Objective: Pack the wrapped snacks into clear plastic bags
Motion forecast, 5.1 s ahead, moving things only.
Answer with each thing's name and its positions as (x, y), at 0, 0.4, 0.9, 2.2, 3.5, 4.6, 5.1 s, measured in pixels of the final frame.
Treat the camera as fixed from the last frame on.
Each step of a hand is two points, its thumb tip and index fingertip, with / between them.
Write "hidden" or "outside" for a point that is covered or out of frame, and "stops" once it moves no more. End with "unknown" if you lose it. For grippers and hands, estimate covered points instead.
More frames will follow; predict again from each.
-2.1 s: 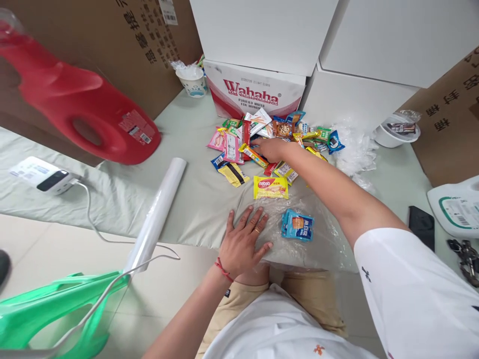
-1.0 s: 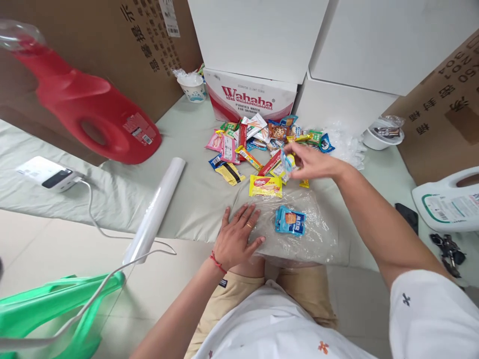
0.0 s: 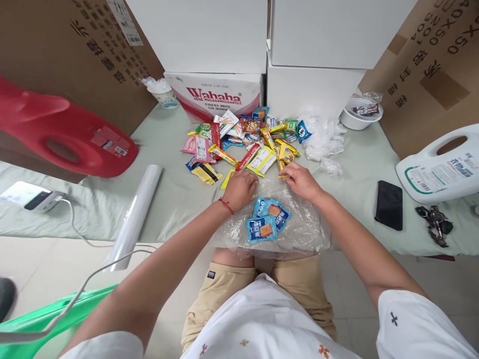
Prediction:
blue biscuit packet: (262, 229) (262, 229) (262, 229) (262, 229) (258, 230) (254, 236) (268, 225)
blue biscuit packet: (275, 212) (274, 212) (259, 211) (280, 224) hidden hidden hidden
clear plastic bag: (275, 219) (269, 219) (267, 221) (267, 224) (268, 226) (275, 223) (271, 227)
left hand: (257, 183)/(258, 185) (254, 180)/(255, 182) (255, 180)/(256, 182) (262, 190)/(264, 192) (260, 190)/(264, 191) (265, 195)/(268, 196) (263, 196)/(267, 198)
right hand: (285, 180)/(279, 178) (274, 210)/(275, 206) (261, 219)/(257, 212) (290, 233)/(286, 209) (274, 232)/(264, 214) (264, 217)/(263, 213) (283, 218)/(284, 212)

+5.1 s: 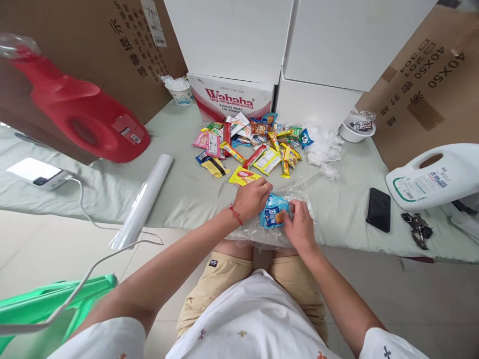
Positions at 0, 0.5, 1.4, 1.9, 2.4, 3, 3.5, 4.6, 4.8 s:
blue biscuit packet: (274, 214) (275, 206) (275, 200) (275, 200) (271, 202) (269, 203) (272, 203) (268, 202) (268, 202)
clear plastic bag: (274, 219) (276, 220) (272, 219) (279, 216) (268, 208) (265, 205) (274, 202) (264, 206) (264, 207)
left hand: (269, 190)/(271, 193) (273, 196)/(277, 198) (273, 208)/(275, 204) (265, 210)/(275, 206) (259, 206)/(263, 211) (246, 200)/(243, 195) (252, 206)/(272, 198) (250, 215)/(248, 217) (260, 206)/(255, 210)
right hand: (285, 212)/(286, 207) (276, 215)/(274, 204) (283, 200)/(277, 200) (296, 235)/(290, 235) (273, 187)/(272, 189) (276, 189)/(273, 185) (286, 189)/(288, 187) (260, 223)/(260, 201) (259, 230)/(260, 205)

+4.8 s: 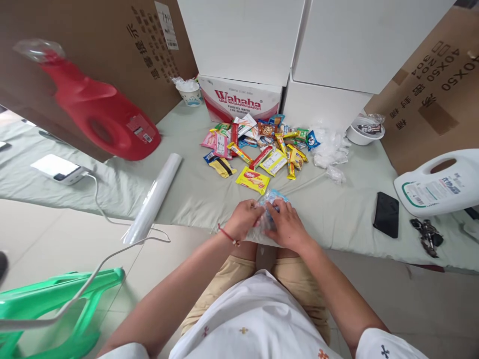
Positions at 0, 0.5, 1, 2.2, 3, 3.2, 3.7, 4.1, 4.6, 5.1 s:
blue biscuit packet: (273, 202) (275, 201) (274, 201) (279, 208) (358, 196) (398, 131) (369, 124) stops
clear plastic bag: (269, 207) (276, 203) (275, 201) (279, 209) (358, 195) (397, 131) (369, 123) stops
clear plastic bag: (335, 174) (335, 174) (335, 174) (335, 174) (335, 174) (335, 174) (333, 173) (317, 191) (285, 217) (298, 231)
left hand: (266, 206)/(261, 210) (278, 204)/(279, 189) (267, 200)/(268, 183) (286, 211)/(284, 208) (278, 213)/(269, 211) (256, 210)/(246, 208) (244, 213)/(236, 226) (268, 214)/(265, 222) (285, 215)/(281, 225) (265, 208)/(266, 215)
right hand: (264, 231)/(265, 206) (284, 214)/(279, 196) (277, 223)/(277, 201) (288, 207)/(289, 219) (364, 198)/(367, 211) (407, 136)/(402, 146) (338, 176)/(338, 169) (317, 194)/(315, 194) (290, 222)/(291, 219) (316, 211)/(315, 216)

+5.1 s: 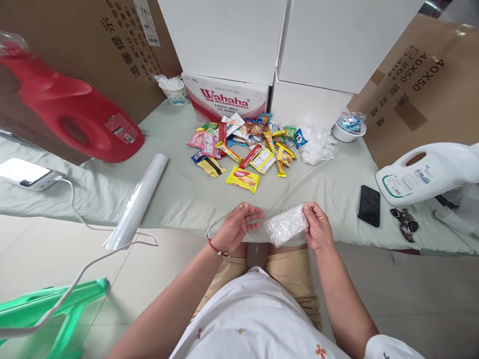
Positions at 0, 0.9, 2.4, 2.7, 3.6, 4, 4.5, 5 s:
clear plastic bag: (287, 225) (278, 219) (271, 214) (278, 211) (272, 227) (289, 217) (277, 200) (268, 196)
left hand: (254, 205)/(256, 213) (270, 215)/(270, 227) (256, 207)/(255, 217) (265, 221)/(261, 224) (261, 203)/(255, 210) (268, 204)/(259, 211) (261, 190)/(255, 198) (254, 188)/(247, 198)
right hand: (304, 206)/(303, 211) (281, 212)/(278, 217) (273, 230)/(268, 231) (278, 223)/(277, 227) (290, 224)/(289, 218) (313, 192)/(311, 200) (300, 186)/(299, 176) (285, 193)/(278, 196)

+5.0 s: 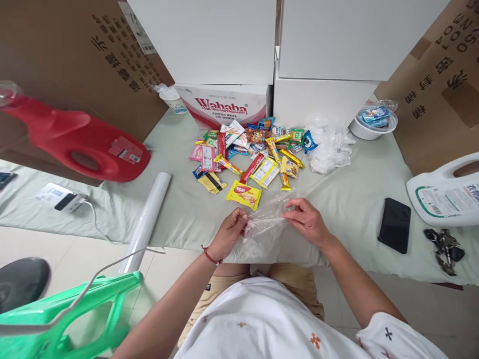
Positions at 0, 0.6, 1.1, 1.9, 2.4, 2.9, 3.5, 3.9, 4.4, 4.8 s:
clear plastic bag: (268, 221) (280, 215) (286, 230) (275, 231) (277, 230) (280, 227) (272, 227) (268, 228) (267, 218) (268, 211)
yellow Nabati wafer packet: (244, 194) (244, 194) (244, 194) (243, 184) (262, 223) (261, 225) (261, 225) hidden hidden hidden
yellow wafer packet with white label: (265, 172) (265, 172) (265, 172) (265, 172) (265, 172) (261, 175) (267, 218) (271, 221) stops
left hand: (251, 213)/(246, 221) (214, 222)/(213, 221) (264, 244)/(271, 229) (265, 251)/(270, 230) (245, 229)/(255, 217) (244, 228)/(253, 214) (217, 243)/(228, 227) (234, 274)/(249, 270) (229, 231)/(232, 235) (213, 209)/(212, 202)
right hand: (287, 216)/(280, 219) (328, 209)/(313, 197) (332, 271)/(315, 273) (234, 182)/(241, 172) (269, 240)/(259, 215) (265, 173)/(252, 170) (272, 229)/(259, 206) (293, 269)/(277, 241) (302, 230)/(300, 231) (304, 205)/(304, 202)

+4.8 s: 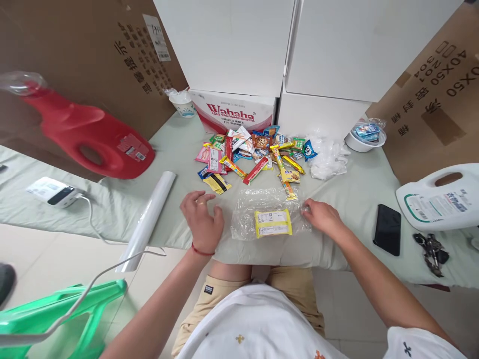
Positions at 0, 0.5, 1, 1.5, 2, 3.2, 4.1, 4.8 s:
clear plastic bag: (269, 214) (273, 216) (274, 221) (274, 225) (285, 220) (268, 216) (274, 219) (260, 223)
yellow wafer packet with white label: (273, 222) (277, 221) (272, 222) (271, 225) (276, 220) (265, 216) (274, 219) (259, 224)
left hand: (220, 208)/(220, 201) (267, 229)/(280, 221) (249, 227)/(261, 229) (243, 226)/(242, 224) (269, 222)/(276, 219) (272, 228)/(277, 231) (263, 228)/(273, 219) (251, 222)/(261, 207)
right hand: (305, 208)/(305, 206) (268, 197)/(267, 195) (273, 237)/(259, 225) (274, 238)/(261, 225) (282, 239)/(274, 235) (275, 214)/(271, 218) (263, 246)/(257, 233) (263, 235)/(255, 220)

